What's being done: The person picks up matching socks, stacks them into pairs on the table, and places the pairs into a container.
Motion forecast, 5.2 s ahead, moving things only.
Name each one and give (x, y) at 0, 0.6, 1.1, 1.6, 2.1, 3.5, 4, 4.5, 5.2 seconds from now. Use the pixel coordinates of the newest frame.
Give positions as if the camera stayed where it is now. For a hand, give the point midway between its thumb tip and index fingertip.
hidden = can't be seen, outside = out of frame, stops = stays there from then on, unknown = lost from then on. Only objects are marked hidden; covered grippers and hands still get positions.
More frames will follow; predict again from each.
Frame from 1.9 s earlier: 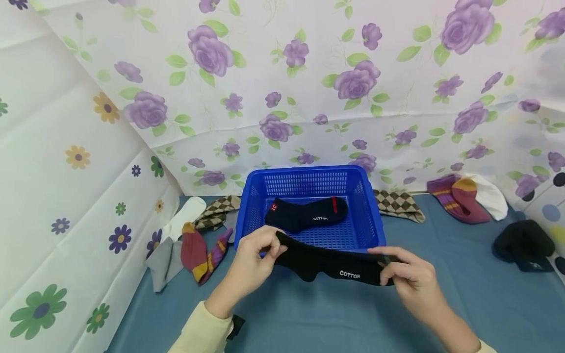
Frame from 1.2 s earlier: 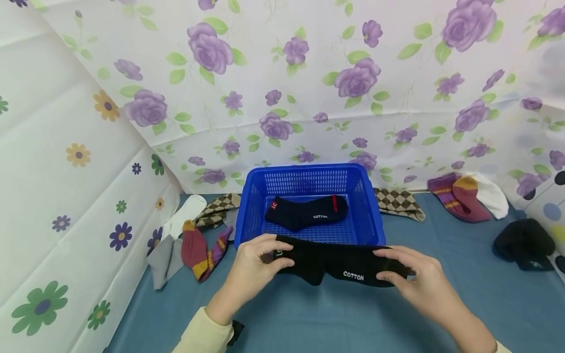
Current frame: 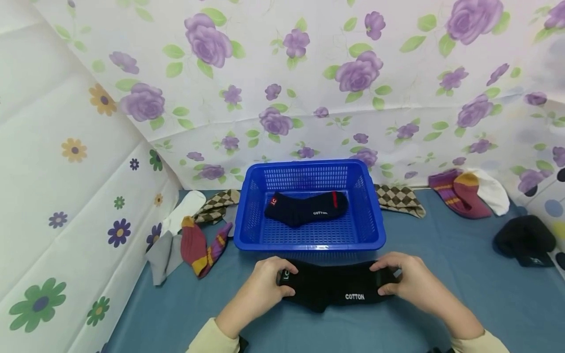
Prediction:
black COTTON sock: (524, 240) (524, 240) (524, 240) (524, 240) (524, 240) (514, 231) (481, 239) (413, 229) (335, 243)
left hand: (293, 278) (290, 278) (291, 273) (290, 277) (289, 278) (303, 271) (304, 272) (310, 274) (326, 251)
right hand: (368, 277) (362, 277) (365, 270) (362, 277) (365, 279) (497, 232) (471, 248) (401, 233) (335, 238)

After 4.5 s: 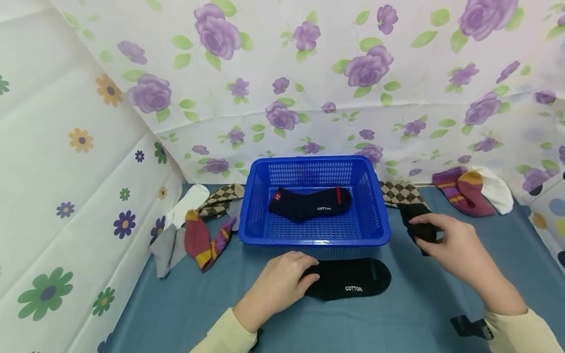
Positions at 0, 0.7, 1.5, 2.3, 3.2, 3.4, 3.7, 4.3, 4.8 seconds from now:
black COTTON sock: (420, 226) (344, 238) (343, 234) (342, 240) (353, 245) (355, 253) (355, 245) (347, 245) (348, 250)
left hand: (315, 269) (332, 247) (322, 235) (331, 243) (333, 241) (331, 242) (316, 233) (296, 231) (297, 239)
right hand: (406, 230) (342, 234) (343, 236) (343, 238) (347, 230) (357, 227) (381, 212) (383, 233) (386, 243)

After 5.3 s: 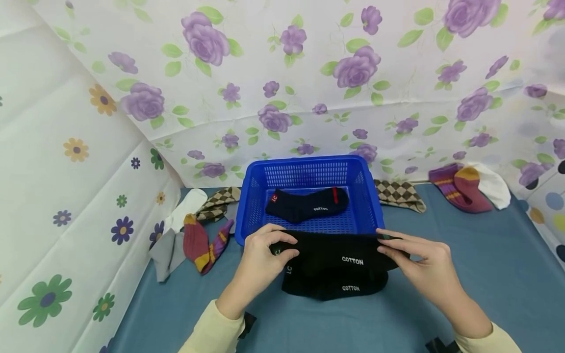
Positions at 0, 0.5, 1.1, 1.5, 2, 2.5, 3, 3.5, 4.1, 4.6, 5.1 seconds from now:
black COTTON sock: (335, 254) (339, 273) (337, 275) (336, 277) stops
left hand: (295, 247) (295, 263) (296, 264) (292, 260) (291, 260) (289, 260) (292, 267) (291, 267) (291, 257) (293, 263) (294, 266)
right hand: (375, 245) (370, 267) (368, 265) (367, 267) (366, 269) (365, 267) (361, 271) (362, 272) (366, 256) (364, 263) (364, 266)

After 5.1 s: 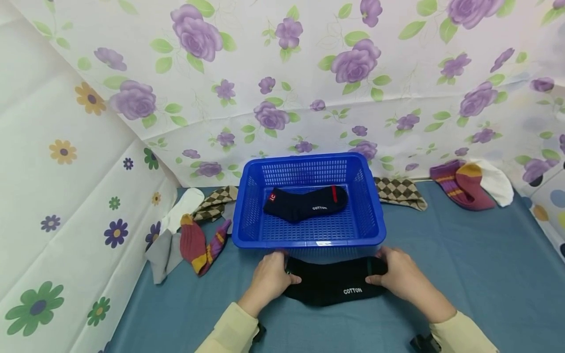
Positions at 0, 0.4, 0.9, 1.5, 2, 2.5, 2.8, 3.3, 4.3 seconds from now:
black COTTON sock: (335, 280) (335, 283) (335, 284) (335, 268) (324, 217) (309, 191) (309, 193) (306, 193) (305, 198)
left hand: (292, 266) (292, 268) (289, 270) (285, 258) (270, 213) (261, 187) (270, 182) (272, 181) (268, 184)
right hand: (364, 266) (366, 272) (366, 277) (368, 259) (361, 210) (340, 181) (337, 182) (331, 184) (333, 187)

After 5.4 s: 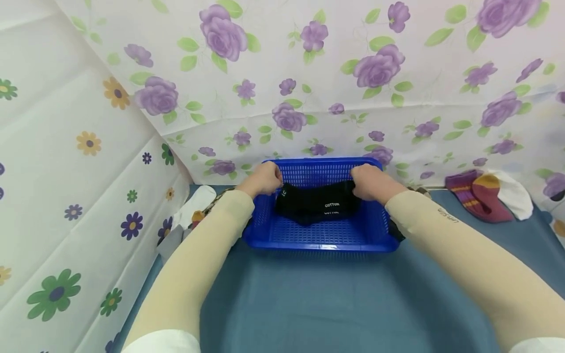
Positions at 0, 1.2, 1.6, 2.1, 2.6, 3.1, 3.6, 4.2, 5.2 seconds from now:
beige and brown argyle sock: (416, 198) (416, 198) (416, 198) (416, 198) (416, 198) (398, 204) (424, 202) hidden (407, 248)
left hand: (276, 184) (299, 210) (315, 254) (316, 271) (318, 273) (316, 272) (326, 274) (342, 238) (326, 251)
right hand: (350, 184) (393, 205) (400, 233) (400, 219) (385, 196) (397, 211) (416, 196) (368, 214) (372, 220)

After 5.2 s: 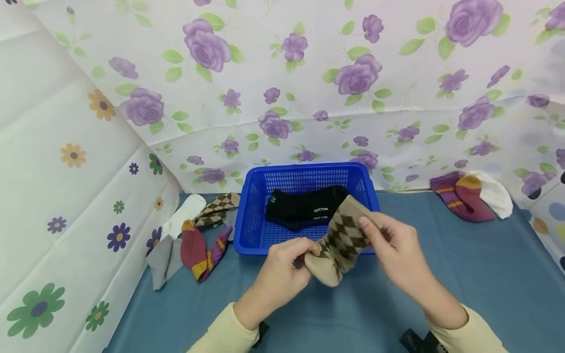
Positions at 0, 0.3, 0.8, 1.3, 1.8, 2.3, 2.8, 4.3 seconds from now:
beige and brown argyle sock: (343, 241) (347, 242) (348, 258) (330, 279) (334, 284) (328, 281) (326, 290) (335, 294)
left hand: (312, 254) (313, 264) (323, 283) (332, 241) (334, 257) (313, 248) (280, 263) (291, 287)
right hand: (355, 223) (373, 211) (356, 225) (318, 267) (321, 253) (339, 278) (363, 288) (373, 287)

